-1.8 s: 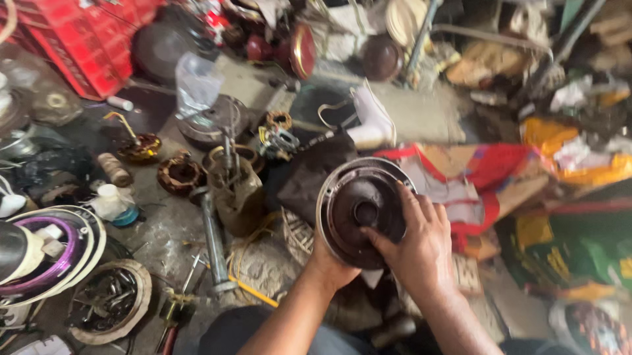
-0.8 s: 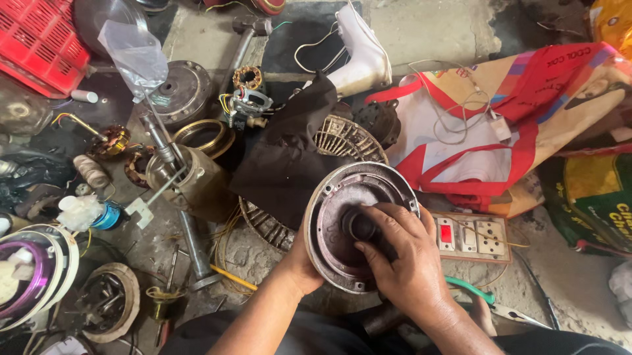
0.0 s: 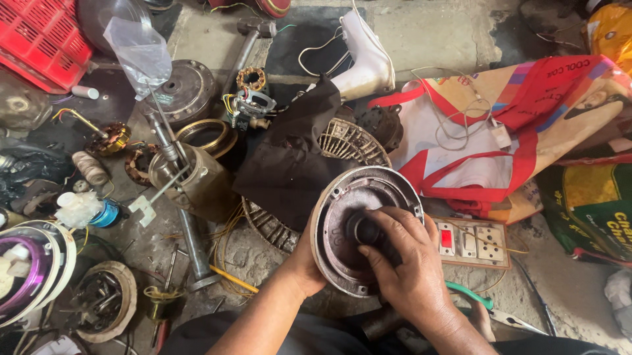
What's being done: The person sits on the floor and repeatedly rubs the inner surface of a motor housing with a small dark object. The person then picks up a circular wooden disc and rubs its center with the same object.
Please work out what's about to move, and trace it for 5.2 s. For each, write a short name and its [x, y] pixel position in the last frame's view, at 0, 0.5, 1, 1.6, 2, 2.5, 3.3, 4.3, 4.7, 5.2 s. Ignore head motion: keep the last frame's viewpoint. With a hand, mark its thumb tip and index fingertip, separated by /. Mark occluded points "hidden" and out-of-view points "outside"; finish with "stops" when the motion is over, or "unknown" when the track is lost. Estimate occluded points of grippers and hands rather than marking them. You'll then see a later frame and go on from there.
round maroon metal motor housing: [366, 230] [365, 230] [362, 232] [360, 234] [354, 242] [361, 247] [354, 255] stops
small dark metal bearing cup: [367, 231] [365, 230] [364, 232] [357, 231] [353, 239] [372, 261] [367, 260] [348, 265] [383, 288] [371, 277]
left hand: [334, 201]/[364, 200] [335, 205]/[364, 204] [337, 208]/[364, 206] [329, 229]/[349, 227] [287, 208]/[273, 199] [373, 280]/[363, 243] [367, 280]/[363, 240] [365, 289]/[345, 242] [372, 303]/[382, 276] [341, 298]/[380, 265]
right hand: [363, 248]/[371, 213] [363, 248]/[371, 211] [363, 251]/[369, 212] [456, 211]/[436, 185] [414, 235]/[373, 225] [427, 238]/[380, 220] [425, 241]/[371, 226] [418, 235]/[371, 223] [414, 237]/[363, 228] [421, 238]/[370, 225]

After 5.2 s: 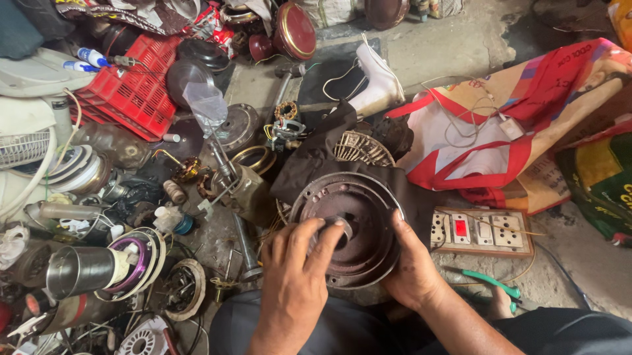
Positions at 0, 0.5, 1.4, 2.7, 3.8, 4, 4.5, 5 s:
round maroon metal motor housing: [346, 230] [345, 228] [336, 229] [338, 233] [346, 242] [337, 248] [349, 255] [341, 258]
small dark metal bearing cup: [337, 234] [347, 229] [342, 227] [343, 230] [345, 240] [338, 243] [339, 258] [331, 259]
left hand: [318, 253]/[338, 221] [333, 239]/[349, 211] [340, 244]/[344, 208] [344, 246]/[344, 199] [295, 247]/[324, 230] [291, 250]/[322, 228] [300, 255]/[341, 242] [294, 257]/[334, 243]
right hand: [399, 211]/[364, 209] [402, 212]/[357, 211] [395, 218]/[354, 213] [396, 217]/[354, 216] [391, 219]/[359, 224] [373, 241]/[402, 203] [335, 277]/[342, 239] [334, 276]/[338, 241]

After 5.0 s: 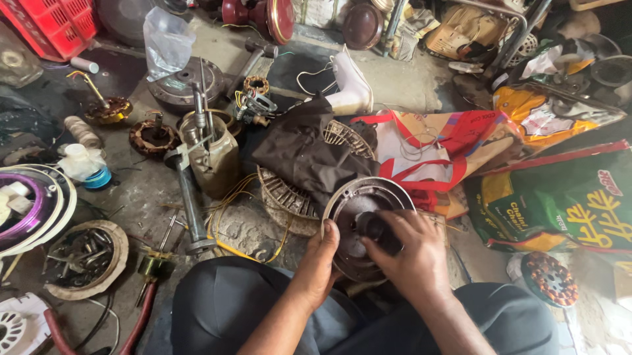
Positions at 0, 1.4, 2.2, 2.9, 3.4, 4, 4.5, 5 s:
small dark metal bearing cup: [370, 227] [403, 227] [422, 224] [380, 227] [373, 219] stops
left hand: [328, 222]/[350, 218] [323, 222]/[349, 215] [329, 222]/[351, 212] [355, 262]/[357, 229] [353, 263]/[354, 225] stops
right hand: [368, 242]/[383, 211] [405, 240]/[403, 224] [446, 235]/[426, 216] [372, 233]/[396, 220] [355, 238]/[394, 204] [364, 234]/[389, 209] [365, 235]/[385, 207] [369, 237]/[384, 203]

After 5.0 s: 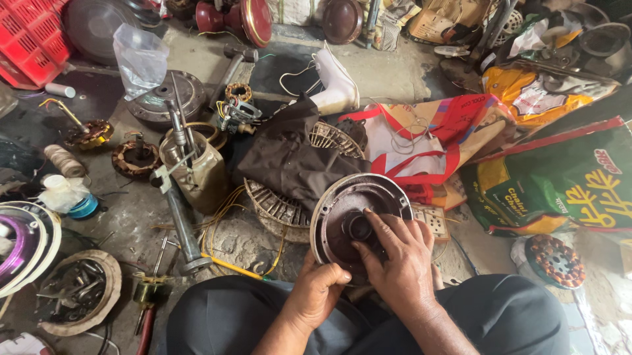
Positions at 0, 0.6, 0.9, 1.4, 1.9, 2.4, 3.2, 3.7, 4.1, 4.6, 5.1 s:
round maroon metal motor housing: [361, 229] [364, 229] [364, 231] [362, 229] [364, 229] [362, 231] [332, 233] [361, 225] [361, 230] stops
left hand: [343, 273]/[343, 233] [345, 273]/[345, 237] [344, 276]/[346, 237] [343, 273]/[343, 237] [345, 272]/[345, 236] [343, 273]/[344, 236] [328, 257]/[323, 237] [343, 275]/[346, 246] [344, 275]/[347, 238] stops
right hand: [357, 247]/[369, 211] [354, 246]/[367, 214] [348, 239]/[376, 213] [347, 242]/[374, 218] [345, 242]/[375, 227] [348, 240]/[373, 213] [355, 244]/[377, 219] [355, 240]/[378, 221] [348, 244]/[375, 219] [348, 244]/[374, 222] [347, 243]/[381, 226]

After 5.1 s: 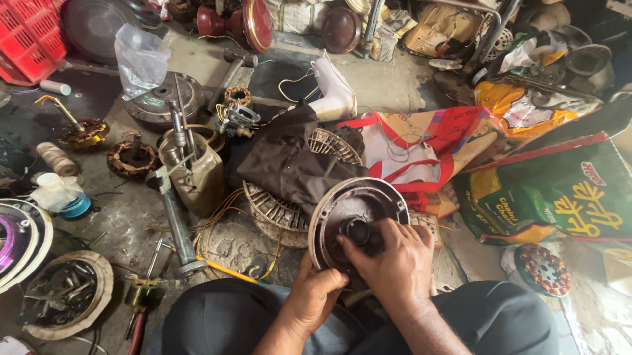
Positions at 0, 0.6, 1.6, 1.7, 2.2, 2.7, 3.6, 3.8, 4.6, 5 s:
round maroon metal motor housing: [358, 232] [359, 233] [358, 231] [359, 230] [357, 231] [353, 233] [366, 244] [370, 246] [375, 246] [376, 245]
small dark metal bearing cup: [357, 232] [361, 231] [357, 230] [358, 229] [355, 229] [351, 231] [372, 242] [372, 243] [375, 245] [381, 243]
left hand: [342, 276]/[342, 240] [340, 277]/[342, 241] [340, 275]/[342, 237] [341, 276]/[342, 237] [338, 274]/[341, 239] [326, 263]/[339, 236] [376, 261]/[369, 225] [377, 260]/[369, 229] [379, 261]/[374, 227] [385, 261]/[380, 227]
right hand: [342, 242]/[375, 227] [342, 237]/[371, 215] [346, 244]/[366, 214] [347, 244]/[367, 214] [345, 246]/[363, 211] [403, 241]/[391, 224] [395, 271]/[383, 251] [401, 272]/[387, 252] [407, 274]/[392, 249] [410, 277]/[396, 249]

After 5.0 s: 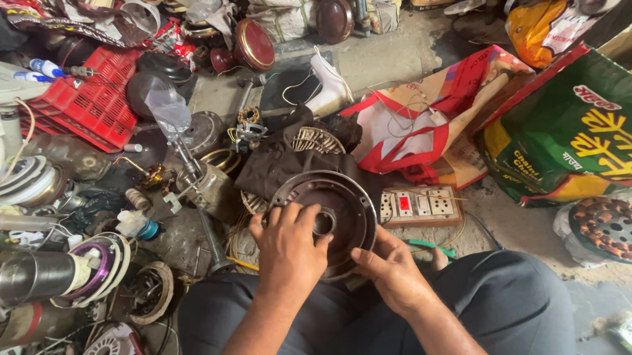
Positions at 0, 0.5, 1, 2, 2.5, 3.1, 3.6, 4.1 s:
round maroon metal motor housing: [322, 225] [336, 240] [362, 279] [385, 268] [396, 261] [394, 261] [394, 263] [390, 264]
small dark metal bearing cup: [322, 223] [333, 237] [361, 274] [390, 265] [396, 260] [393, 260] stops
left hand: [330, 239]/[317, 207] [318, 269]/[315, 231] [337, 293]/[351, 249] [359, 278]/[374, 247] [372, 276]/[382, 250] [369, 276]/[380, 250] stops
right hand: [356, 250]/[350, 225] [378, 265]/[367, 244] [372, 301]/[398, 253] [380, 285]/[399, 252] [388, 280]/[402, 247] [383, 277]/[399, 248] [378, 276]/[402, 252] [376, 277]/[401, 253]

